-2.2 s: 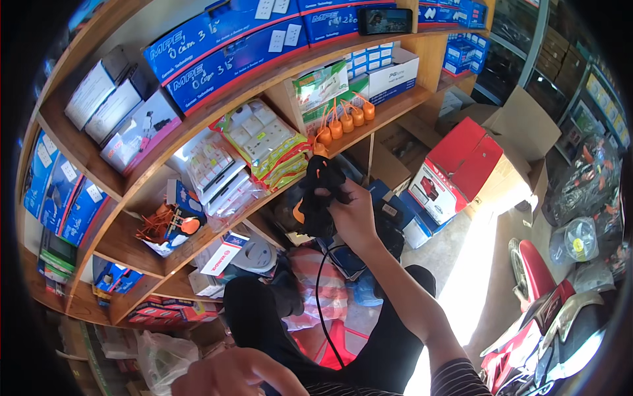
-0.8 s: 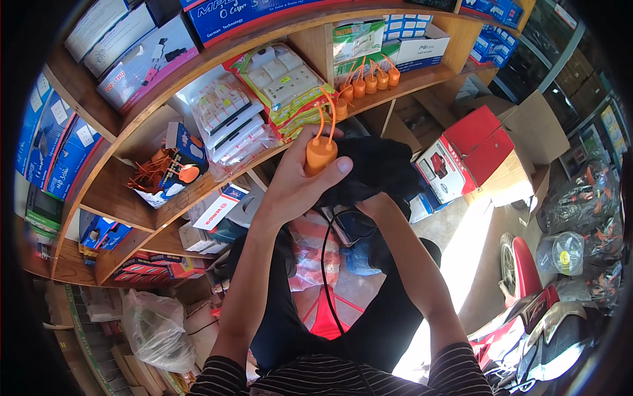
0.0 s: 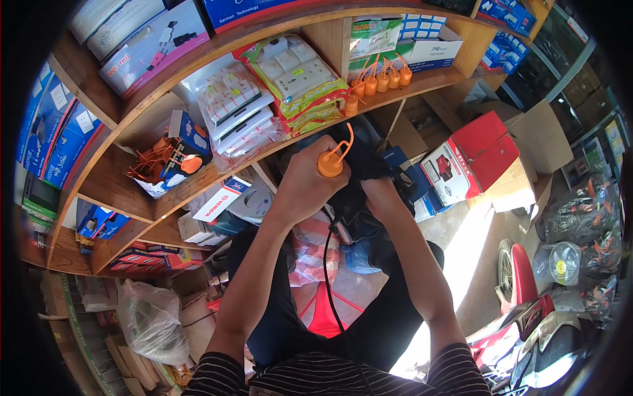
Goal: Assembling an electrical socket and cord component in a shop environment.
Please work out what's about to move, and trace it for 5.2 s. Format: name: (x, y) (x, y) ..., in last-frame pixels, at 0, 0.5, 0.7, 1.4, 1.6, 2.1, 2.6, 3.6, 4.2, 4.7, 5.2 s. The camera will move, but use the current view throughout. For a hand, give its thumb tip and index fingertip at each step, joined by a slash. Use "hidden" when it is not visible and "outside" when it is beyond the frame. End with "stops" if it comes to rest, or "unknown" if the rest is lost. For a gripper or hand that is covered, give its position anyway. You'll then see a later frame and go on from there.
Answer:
orange lamp socket with wires: (330, 165) (306, 155) (299, 152) (302, 156) (295, 151) (303, 155) (352, 188) (336, 168) (320, 167) (289, 152) (306, 170)
black cloth: (358, 168) (366, 177) (352, 177) (328, 170) (329, 189) (331, 214) (342, 156) (381, 175) (379, 181) (359, 172) (361, 156)
left hand: (347, 172)/(336, 163) (331, 152)/(323, 144) (318, 145)/(312, 139) (319, 148)/(315, 145) (311, 140)/(305, 136) (317, 145)/(312, 139) (377, 204)/(366, 188) (324, 132)/(342, 159) (344, 151)/(341, 163) (307, 133)/(307, 142) (315, 143)/(315, 149)
right hand: (352, 151)/(343, 141) (379, 173)/(374, 161) (390, 179)/(390, 182) (331, 180)/(333, 179) (342, 167)/(341, 169) (330, 217)/(323, 216) (341, 191)/(334, 185) (358, 138)/(351, 130) (349, 149)/(345, 144) (339, 159)/(340, 149) (349, 154)/(364, 138)

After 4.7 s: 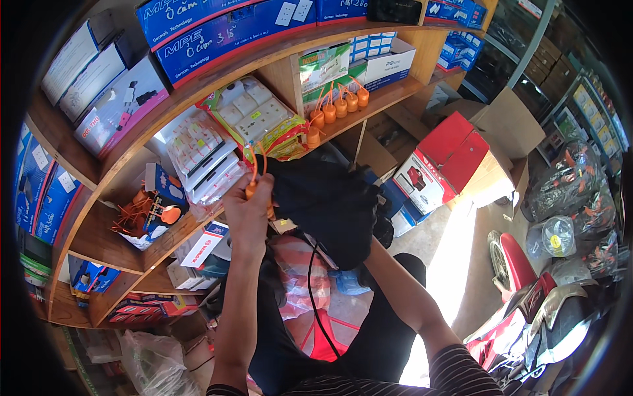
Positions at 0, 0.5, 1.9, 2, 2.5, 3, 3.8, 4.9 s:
orange lamp socket with wires: (257, 196) (275, 211) (276, 206) (268, 201) (272, 201) (283, 197) (258, 187) (281, 203)
black cloth: (324, 205) (325, 189) (331, 193) (329, 193) (323, 211) (325, 215) (362, 196) (341, 194)
left hand: (271, 175)/(273, 183) (279, 184)/(281, 189) (265, 171)/(276, 177) (248, 168)/(266, 172) (252, 173)/(272, 175) (296, 189)/(279, 163) (238, 166)/(257, 164) (264, 175)/(278, 183)
right hand: (303, 197)/(303, 187) (313, 189)/(324, 171) (301, 203)/(303, 178) (312, 197)/(317, 170) (310, 211)/(313, 185) (306, 210)/(302, 191) (335, 184)/(334, 166) (317, 180)/(320, 163)

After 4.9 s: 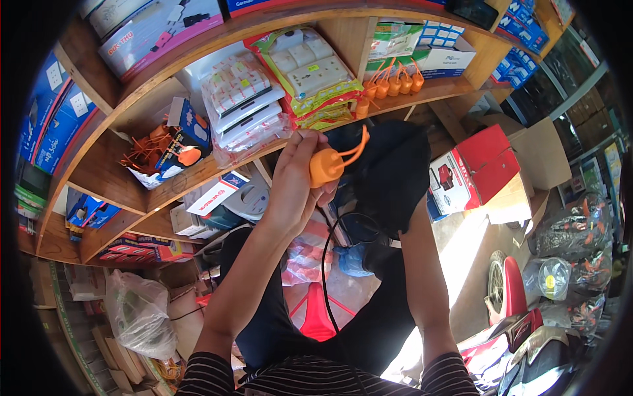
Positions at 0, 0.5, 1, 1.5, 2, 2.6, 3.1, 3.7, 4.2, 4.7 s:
orange lamp socket with wires: (325, 167) (339, 194) (338, 220) (354, 249) (328, 172) (322, 162) (328, 150) (351, 151) (347, 154) (345, 156)
black cloth: (388, 173) (377, 174) (348, 175) (349, 179) (354, 180) (352, 168) (367, 162) (380, 163) (385, 162) (377, 171)
left hand: (315, 133)/(328, 145) (351, 160)/(353, 165) (368, 201)/(349, 210) (386, 248)/(369, 248) (308, 135)/(318, 143) (306, 142)/(309, 140) (342, 152)/(332, 128) (340, 136)/(351, 140) (355, 163)/(347, 143) (351, 173)/(350, 142)
right hand: (367, 152)/(372, 135) (352, 183)/(363, 148) (343, 174)/(336, 158) (353, 158)/(342, 150) (327, 185)/(326, 176) (329, 184)/(328, 179) (346, 162)/(346, 150) (366, 162)/(364, 149) stops

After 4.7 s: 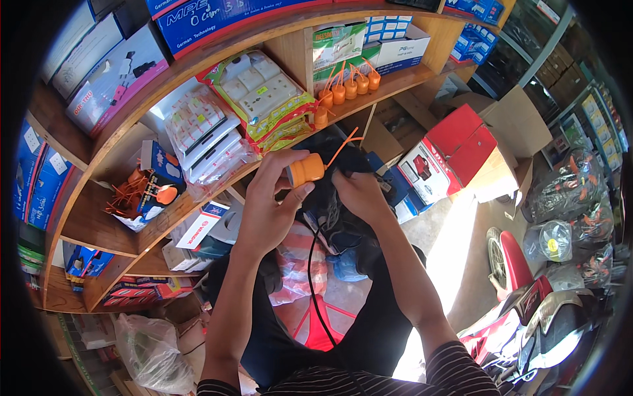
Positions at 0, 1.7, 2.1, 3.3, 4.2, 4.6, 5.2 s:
orange lamp socket with wires: (306, 170) (305, 181) (298, 202) (361, 159) (329, 169) (325, 166) (321, 177)
black cloth: (341, 178) (345, 166) (334, 188) (381, 189) (360, 179) (355, 173) (356, 181)
left hand: (312, 186)/(305, 156) (291, 164)/(301, 190) (274, 210)/(303, 219) (322, 327)/(331, 326) (324, 324)/(330, 322) (310, 302)/(316, 298) (341, 188)/(333, 174)
right hand: (330, 169)/(325, 164) (328, 171)/(320, 157) (323, 185)/(316, 175) (385, 148)/(381, 137) (349, 155)/(344, 145) (349, 159)/(347, 151) (355, 176)/(348, 158)

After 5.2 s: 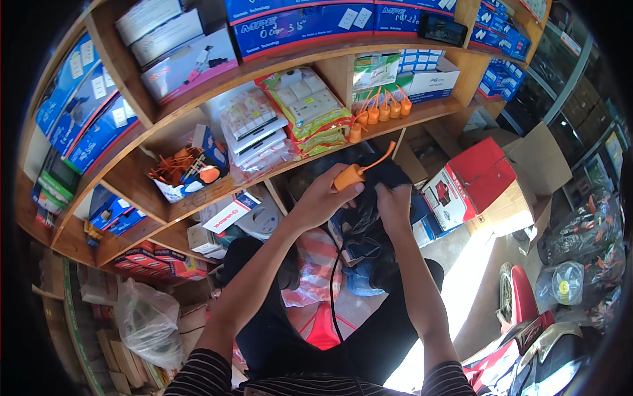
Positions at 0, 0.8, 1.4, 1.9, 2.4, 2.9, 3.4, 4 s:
orange lamp socket with wires: (348, 178) (314, 169) (318, 160) (323, 163) (314, 158) (319, 164) (293, 150) (309, 176)
black cloth: (378, 186) (369, 169) (341, 173) (347, 172) (351, 166) (353, 165) (378, 160) (347, 170)
left hand: (364, 187)/(359, 177) (321, 164)/(323, 169) (306, 153)/(322, 149) (315, 161)/(325, 156) (318, 165)/(318, 148) (330, 177)/(328, 151) (294, 151)/(296, 139) (298, 155)/(318, 169)
right hand: (378, 182)/(373, 166) (375, 150)/(374, 137) (332, 183)/(328, 174) (335, 181)/(332, 172) (337, 170)/(335, 160) (343, 164)/(341, 155) (386, 150)/(386, 132) (335, 173)/(330, 163)

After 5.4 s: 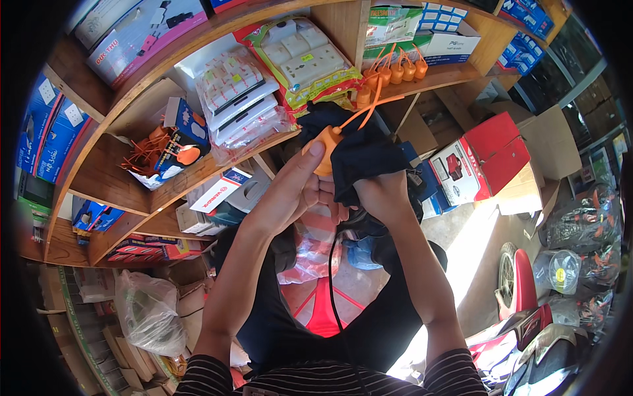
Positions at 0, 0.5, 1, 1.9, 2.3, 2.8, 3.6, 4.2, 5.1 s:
orange lamp socket with wires: (323, 149) (322, 149) (326, 137) (337, 142) (316, 150) (315, 150) hidden hidden (285, 201)
black cloth: (358, 150) (356, 145) (364, 145) (368, 155) (390, 137) (375, 164) (331, 164) (318, 165) (321, 168)
left hand: (311, 136)/(341, 147) (336, 163)/(334, 146) (333, 162)/(320, 118) (339, 172)/(327, 127) (295, 148)/(317, 131) (277, 127)/(318, 136) (306, 134)/(333, 138) (300, 143)/(318, 140) (271, 128)/(301, 125)
right hand: (344, 168)/(339, 158) (336, 158)/(334, 150) (344, 151)/(341, 147) (355, 154)/(355, 148) (412, 145)/(403, 118) (392, 166)/(383, 138) (324, 192)/(312, 166) (308, 178)/(296, 154) (316, 187)/(311, 165)

